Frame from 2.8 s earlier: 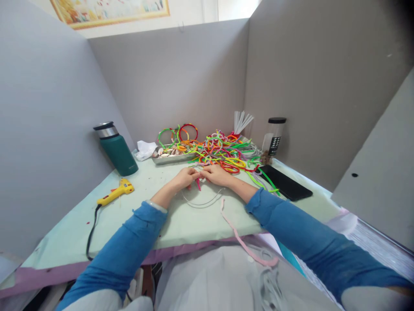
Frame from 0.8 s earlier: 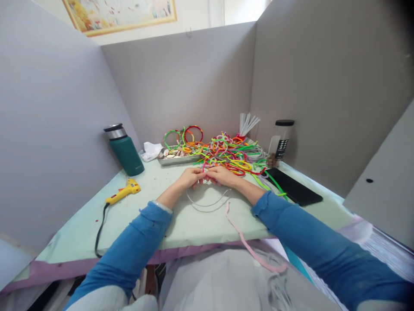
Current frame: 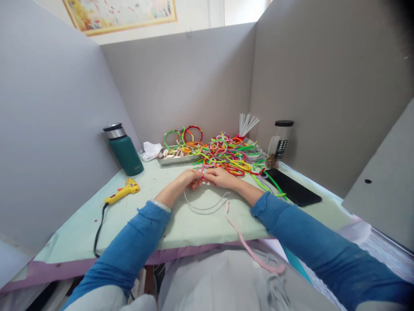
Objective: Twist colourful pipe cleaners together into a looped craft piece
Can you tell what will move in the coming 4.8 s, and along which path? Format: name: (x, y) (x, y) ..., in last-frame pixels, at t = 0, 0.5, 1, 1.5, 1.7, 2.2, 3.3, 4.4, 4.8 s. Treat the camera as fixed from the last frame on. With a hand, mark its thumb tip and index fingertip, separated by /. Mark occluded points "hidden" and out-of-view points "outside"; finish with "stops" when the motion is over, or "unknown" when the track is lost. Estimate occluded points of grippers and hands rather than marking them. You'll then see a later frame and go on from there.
left hand: (205, 175)/(204, 182) (204, 169)/(202, 173) (203, 173)/(205, 171) (204, 174)/(206, 171) (204, 174)/(206, 171) (204, 174)/(207, 171) (207, 175)/(205, 179) stops

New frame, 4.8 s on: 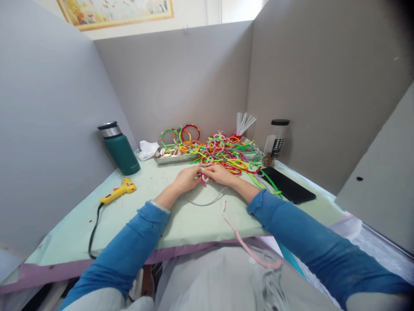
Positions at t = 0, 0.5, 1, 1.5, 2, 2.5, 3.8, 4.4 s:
hot pink pipe cleaner: (202, 178) (203, 175) (198, 174) (197, 178) (199, 174) (201, 169) stops
left hand: (201, 179)/(202, 176) (202, 177)/(202, 176) (203, 175)/(201, 180) (203, 177)/(200, 180) (202, 168)/(201, 175) (199, 171)/(201, 170) (199, 171)/(203, 168) (201, 173)/(204, 173)

